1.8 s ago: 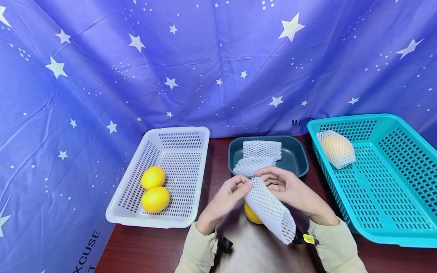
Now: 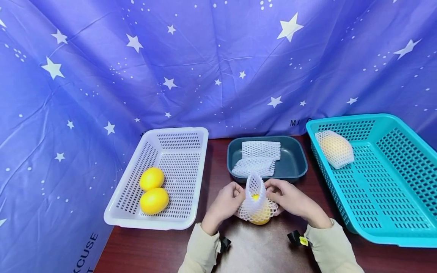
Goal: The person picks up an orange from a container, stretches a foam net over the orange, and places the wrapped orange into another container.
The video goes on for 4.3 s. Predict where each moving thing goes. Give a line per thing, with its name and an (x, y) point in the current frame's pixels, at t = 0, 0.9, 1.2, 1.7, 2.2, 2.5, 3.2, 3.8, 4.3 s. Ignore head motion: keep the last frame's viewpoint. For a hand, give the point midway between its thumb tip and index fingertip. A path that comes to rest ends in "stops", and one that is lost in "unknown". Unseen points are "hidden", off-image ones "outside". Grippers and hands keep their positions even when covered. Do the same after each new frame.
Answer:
left hand: (250, 195) (247, 198) (247, 198) (247, 197) (258, 207) (259, 206) (258, 211) (257, 214) (260, 210)
right hand: (268, 193) (277, 200) (277, 200) (278, 201) (276, 199) (273, 195) (265, 202) (268, 206) (265, 202)

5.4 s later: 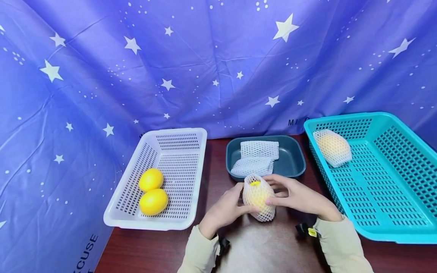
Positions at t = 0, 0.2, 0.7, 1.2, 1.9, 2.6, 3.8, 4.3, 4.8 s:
white foam net: (259, 198) (260, 194) (260, 189) (264, 180) (267, 175) (287, 169) (335, 173) (358, 160) (376, 141)
orange: (259, 196) (260, 192) (260, 185) (264, 179) (267, 173) (287, 168) (335, 171) (358, 159) (377, 141)
left hand: (261, 199) (261, 192) (260, 184) (261, 180) (264, 175) (283, 170) (327, 174) (337, 186) (344, 192)
right hand: (268, 191) (271, 182) (266, 182) (272, 174) (275, 167) (294, 162) (346, 162) (366, 153) (388, 137)

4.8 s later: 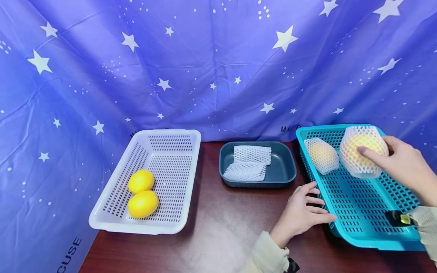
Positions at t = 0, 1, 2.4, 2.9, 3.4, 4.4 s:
white foam net: (363, 151) (361, 158) stops
orange: (364, 151) (362, 159) stops
left hand: (333, 198) (333, 198) (334, 200) (331, 206) (306, 199) (264, 190)
right hand: (375, 148) (373, 152) (372, 155) (351, 161) (329, 175) (276, 181)

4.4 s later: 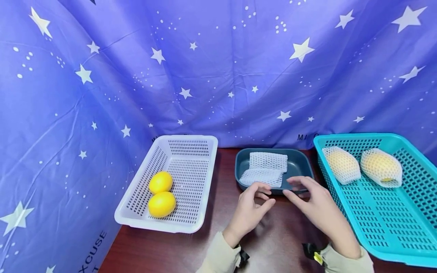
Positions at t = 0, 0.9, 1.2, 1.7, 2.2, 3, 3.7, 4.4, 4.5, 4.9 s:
orange: (161, 183) (161, 183) (161, 183) (161, 183) (161, 183) (161, 183) (164, 181) (171, 180) stops
left hand: (280, 195) (258, 192) (244, 189) (221, 181) (204, 175) (180, 169) (170, 176) (180, 181) stops
right hand: (292, 186) (270, 185) (260, 185) (240, 192) (220, 197) (211, 198) stops

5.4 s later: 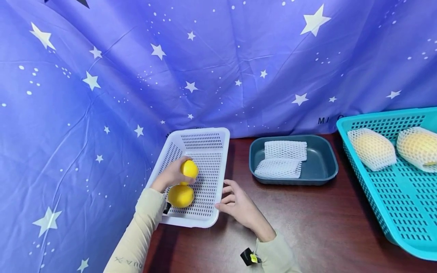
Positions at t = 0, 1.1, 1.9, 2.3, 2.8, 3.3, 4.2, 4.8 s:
orange: (188, 171) (202, 174) (222, 189) (231, 193) (242, 193) (251, 194) (271, 205) (276, 208)
left hand: (199, 170) (216, 174) (237, 188) (245, 192) (255, 191) (263, 192) (283, 206) (286, 210)
right hand: (224, 193) (224, 193) (238, 189) (241, 189) (252, 188) (261, 189) (277, 203) (281, 207)

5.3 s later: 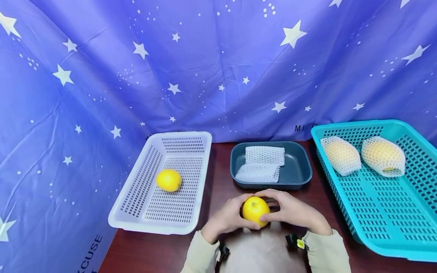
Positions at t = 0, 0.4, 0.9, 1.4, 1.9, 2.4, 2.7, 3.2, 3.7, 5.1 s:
right hand: (263, 208) (263, 207) (262, 206) (264, 203) (262, 201) (261, 203) (261, 202) (261, 193) (276, 163) (286, 169)

